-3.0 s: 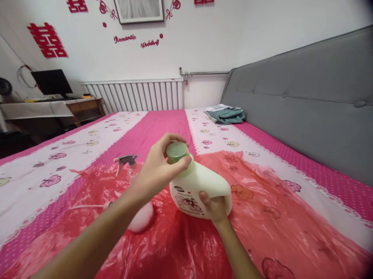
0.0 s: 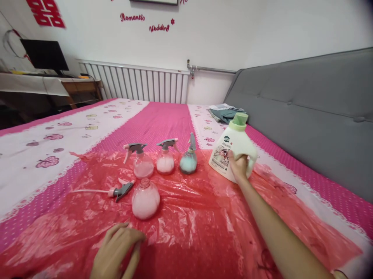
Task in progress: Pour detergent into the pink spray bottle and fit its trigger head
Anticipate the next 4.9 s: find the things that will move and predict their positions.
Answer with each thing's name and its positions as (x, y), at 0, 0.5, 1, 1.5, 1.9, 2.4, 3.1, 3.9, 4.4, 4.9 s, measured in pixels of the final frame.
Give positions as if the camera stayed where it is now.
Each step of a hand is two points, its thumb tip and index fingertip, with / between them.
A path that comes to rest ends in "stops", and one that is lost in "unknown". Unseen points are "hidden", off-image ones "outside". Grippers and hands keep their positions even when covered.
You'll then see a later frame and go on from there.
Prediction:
pink spray bottle: (146, 200) (146, 200) (146, 200) (146, 200) (146, 200) (146, 200) (146, 200) (146, 200) (145, 202) (145, 190)
grey and pink trigger head: (123, 190) (123, 190) (120, 193) (111, 190) (25, 117) (93, 146) (142, 172) (145, 170) (141, 169) (131, 161)
left hand: (133, 244)/(138, 239) (124, 235)/(126, 228) (118, 199)/(122, 191) (107, 195)/(112, 191) (16, 147)/outside (82, 155)/(73, 144) (143, 172)/(142, 171) (131, 175)/(139, 175) (145, 197)/(141, 181) (150, 198)/(144, 179)
right hand: (232, 150)/(237, 150) (229, 153)/(236, 151) (225, 171)/(242, 161) (226, 181)/(240, 166) (226, 193)/(236, 180) (225, 200)/(235, 187) (169, 191)/(171, 173) (154, 167)/(151, 172) (154, 168)/(153, 172) (148, 164)/(149, 165)

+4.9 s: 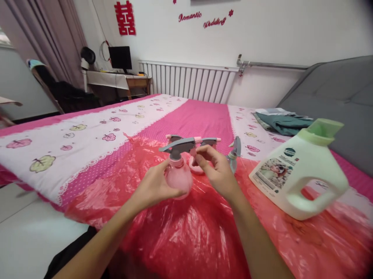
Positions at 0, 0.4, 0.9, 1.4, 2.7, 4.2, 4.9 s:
pink spray bottle: (179, 179) (190, 182) (192, 190) stops
grey and pink trigger head: (180, 146) (195, 154) (207, 169) (206, 165) (207, 168) (204, 169) (207, 172)
left hand: (186, 190)/(182, 168) (195, 195)/(191, 172) (199, 197)/(196, 174) (198, 198)/(195, 173) (199, 199)/(193, 174) (200, 199)/(194, 168) (199, 199)/(194, 168)
right hand: (195, 154)/(193, 156) (206, 165)/(203, 149) (217, 179)/(206, 171) (205, 166)/(199, 160) (229, 166)/(200, 164) (191, 179)/(189, 171) (195, 178)/(193, 168)

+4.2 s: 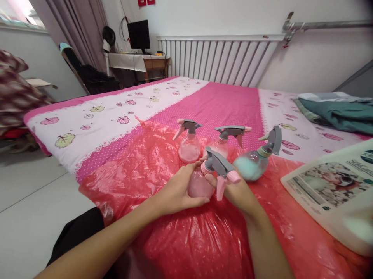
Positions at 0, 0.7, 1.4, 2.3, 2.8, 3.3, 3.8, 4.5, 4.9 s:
grey and pink trigger head: (220, 166) (225, 171) (225, 168) (222, 163) (220, 161) (214, 158) (211, 157) stops
left hand: (210, 201)/(207, 162) (209, 201)/(207, 162) (209, 206)/(206, 164) (204, 187)/(204, 166) (205, 191)/(206, 167) (205, 188)/(206, 167) (185, 171)/(193, 161) (201, 182)/(209, 172) (201, 181)/(211, 173)
right hand: (201, 176)/(200, 165) (207, 177)/(205, 162) (215, 171)/(214, 157) unknown

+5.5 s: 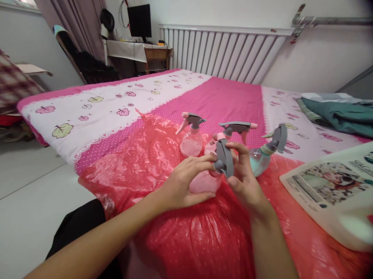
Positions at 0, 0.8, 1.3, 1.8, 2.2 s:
left hand: (218, 197)/(220, 170) (212, 191)/(210, 162) (212, 189)/(210, 156) (211, 186)/(211, 153) (211, 187)/(211, 153)
right hand: (224, 177)/(226, 146) (232, 162)/(228, 143) (215, 163)/(226, 152) (237, 167)/(230, 153) (240, 165)/(231, 155)

